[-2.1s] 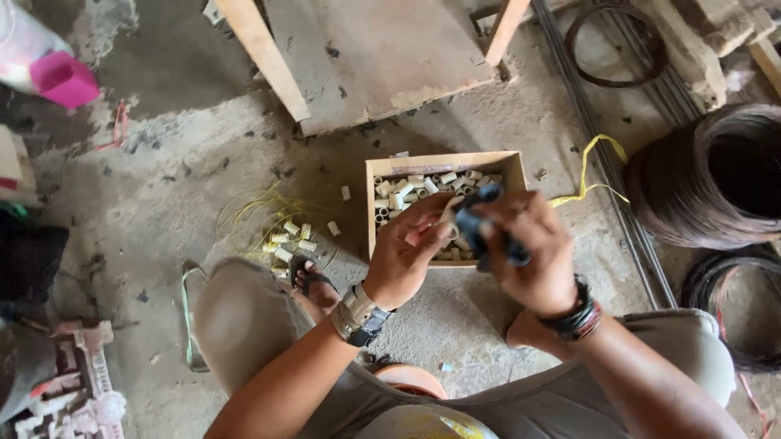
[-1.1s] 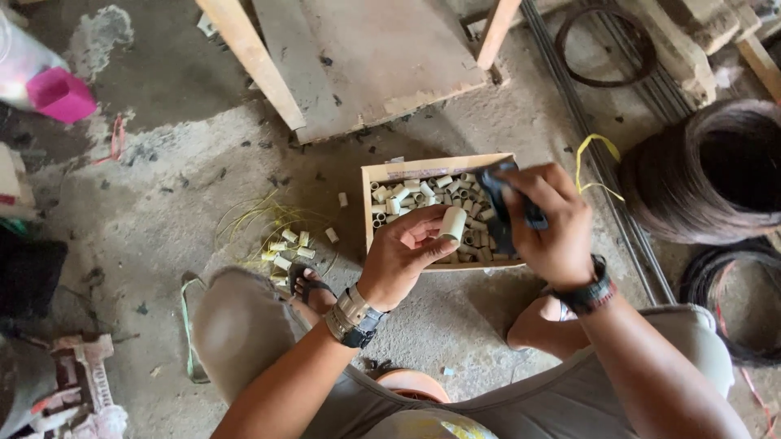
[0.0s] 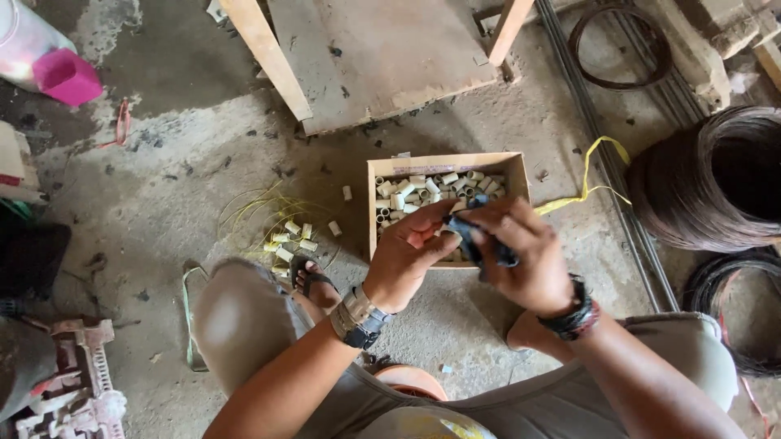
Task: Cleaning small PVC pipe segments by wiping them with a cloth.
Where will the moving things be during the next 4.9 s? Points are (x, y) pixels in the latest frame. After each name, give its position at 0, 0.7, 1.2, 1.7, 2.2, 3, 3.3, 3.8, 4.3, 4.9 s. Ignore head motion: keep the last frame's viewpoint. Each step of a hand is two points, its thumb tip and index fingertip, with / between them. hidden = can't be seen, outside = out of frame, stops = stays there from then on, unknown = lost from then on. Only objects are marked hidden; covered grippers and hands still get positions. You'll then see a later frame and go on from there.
dark blue cloth: (476, 237) (485, 216) (471, 242) (484, 208) (466, 235) (466, 233) (467, 233) (475, 236) (481, 220) (471, 217)
short white PVC pipe segment: (454, 217) (460, 230) (451, 227) (460, 228) (451, 226) (438, 222) (438, 222) (447, 234) (467, 257) (456, 247)
left hand: (458, 239)/(459, 199) (463, 250)/(461, 215) (456, 239)/(453, 208) (460, 244)/(461, 210) (453, 235)/(457, 208) (446, 235)/(455, 210) (447, 230)/(458, 224) (453, 225)/(462, 246) (471, 261)/(469, 254) (475, 256)/(454, 248)
right hand: (475, 232)/(464, 222) (482, 212)/(469, 199) (468, 228)/(453, 214) (484, 201)/(477, 188) (470, 233)/(454, 217) (470, 230)/(459, 218) (476, 230)/(464, 219) (467, 241)/(464, 225) (475, 223)/(464, 214) (475, 236)/(468, 228)

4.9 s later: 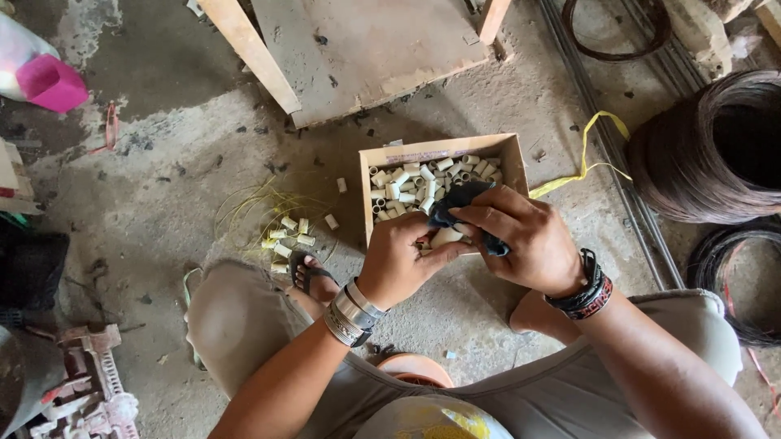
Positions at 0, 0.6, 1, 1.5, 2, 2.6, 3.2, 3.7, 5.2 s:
dark blue cloth: (461, 205) (474, 234) (511, 223) (484, 212) (482, 217) (469, 195) (464, 205) (462, 208) (479, 196)
short white PVC pipe segment: (447, 237) (455, 227) (459, 222) (459, 215) (463, 202) (440, 186) (440, 170) (444, 172) (436, 174)
left hand: (466, 245)/(446, 237) (454, 247)/(441, 235) (452, 230)/(444, 219) (480, 229)/(459, 218) (476, 211)/(467, 217) (438, 187)/(450, 199) (431, 171)/(446, 184) (438, 166)/(446, 162) (444, 171)/(438, 162)
right hand: (465, 225)/(458, 216) (455, 235)/(455, 232) (544, 176)/(537, 174) (487, 200)/(486, 195) (483, 203)/(479, 202) (475, 199)/(470, 185) (489, 227)/(460, 209) (465, 220)/(452, 202) (473, 198)/(475, 177)

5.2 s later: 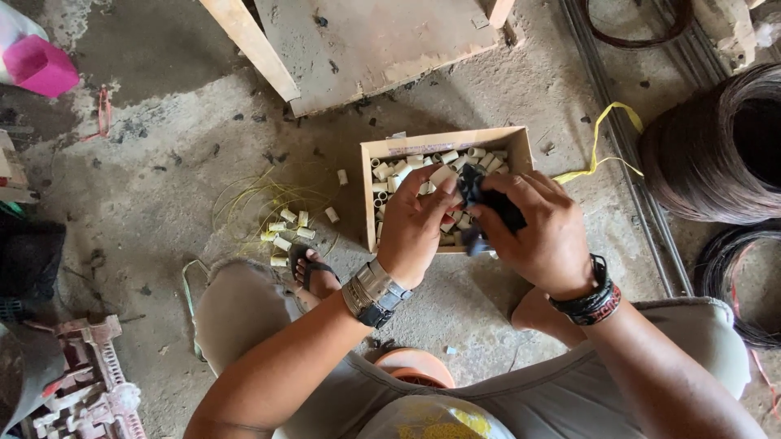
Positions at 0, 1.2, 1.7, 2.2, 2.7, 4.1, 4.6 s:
dark blue cloth: (488, 205) (484, 199) (485, 233) (471, 200) (482, 195) (508, 166) (472, 240)
short white PVC pipe segment: (443, 179) (448, 182) (450, 181) (452, 180) (454, 179) (480, 202) (476, 205)
left hand: (451, 179)/(445, 165) (451, 184)/(452, 166) (452, 199)/(463, 179) (461, 206)/(461, 155) (467, 193)/(455, 151) (491, 234)/(478, 180) (468, 219)/(459, 191)
right hand: (482, 206)/(484, 185) (473, 214)/(490, 175) (483, 181)/(497, 174) (480, 201)/(475, 162) (484, 203)/(481, 160) (525, 166)/(516, 149) (503, 228)/(465, 218)

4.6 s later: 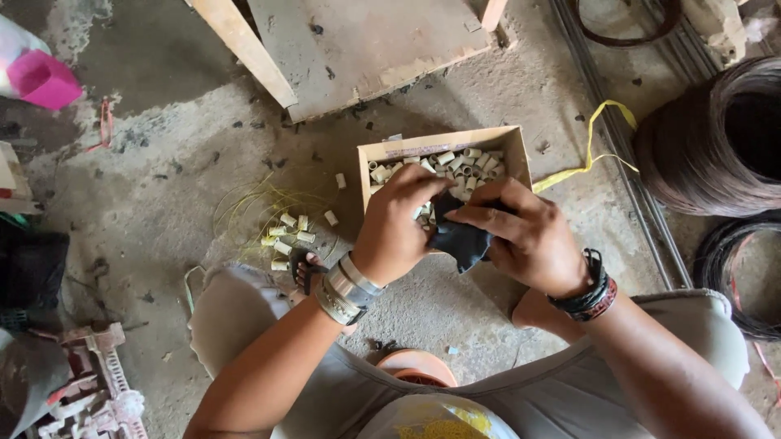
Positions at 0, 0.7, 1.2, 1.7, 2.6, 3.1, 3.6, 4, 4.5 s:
dark blue cloth: (461, 234) (483, 193) (465, 212) (486, 186) (522, 230) (497, 198) (474, 196) (460, 222) (447, 211)
short white PVC pipe segment: (464, 200) (459, 205) (458, 198) (457, 192) (463, 201) (465, 199) (448, 193) (428, 170) hidden
left hand: (458, 215)/(449, 187) (475, 226)/(460, 190) (449, 209)/(457, 170) (466, 210)/(470, 169) (458, 214)/(469, 195) (459, 205)/(471, 188) (447, 202)/(452, 162) (434, 182)/(427, 153) (429, 182)/(441, 185)
right hand: (491, 222)/(453, 213) (500, 183)/(482, 172) (486, 206)/(466, 191) (494, 176)/(489, 162) (521, 216)/(511, 201) (510, 190)/(501, 197) (493, 193)/(482, 184) (478, 218)/(462, 203) (470, 216)/(447, 198)

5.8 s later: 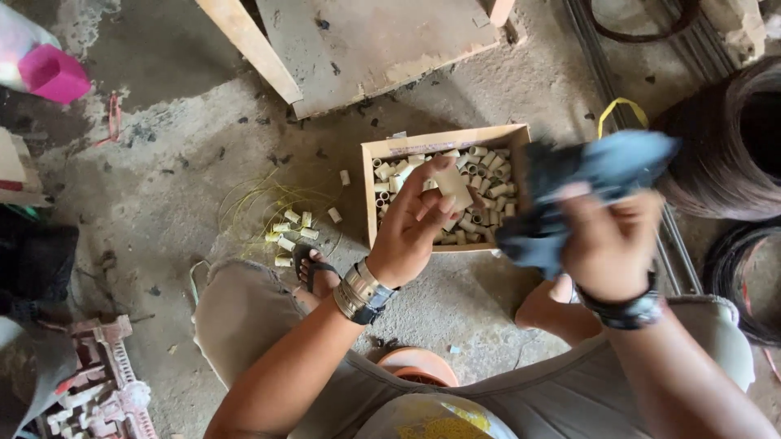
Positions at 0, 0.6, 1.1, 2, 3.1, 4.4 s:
dark blue cloth: (578, 193) (499, 175) (486, 208) (492, 247) (463, 217) (495, 180)
short white PVC pipe segment: (451, 187) (466, 216) (445, 197) (447, 208) hidden (454, 215)
left hand: (448, 205)/(449, 167) (450, 224)/(474, 211) (442, 211)/(457, 191) (468, 217)/(459, 193) (438, 214)/(441, 199) (465, 225)/(447, 207)
right hand: (568, 189)/(576, 222) (521, 170)/(507, 159) (500, 205)/(493, 197) (462, 203)/(468, 218) (477, 225)/(464, 199) (510, 190)/(500, 168)

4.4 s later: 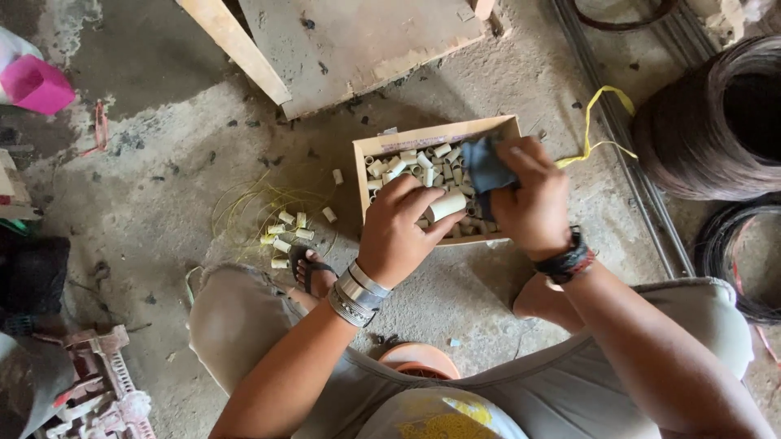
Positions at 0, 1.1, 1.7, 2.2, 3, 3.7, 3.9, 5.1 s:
dark blue cloth: (486, 168) (449, 230) (498, 180) (453, 227) (455, 222) (497, 183) (460, 226) (465, 224)
short white PVC pipe segment: (447, 205) (446, 186) (432, 196) (445, 191) (444, 189) (447, 193) (453, 182) (455, 181)
left hand: (458, 215)/(439, 197) (431, 184)/(460, 188) (417, 179)/(443, 169) (422, 186)/(453, 179) (423, 192)/(447, 189) (441, 197)/(456, 180) (428, 195)/(452, 172) (435, 205)/(449, 178)
right hand: (501, 178)/(490, 157) (467, 227)/(446, 212) (518, 180)/(503, 157) (467, 224)/(450, 205) (469, 220)/(449, 198) (509, 176)/(496, 165) (473, 223)/(459, 205) (484, 220)/(459, 200)

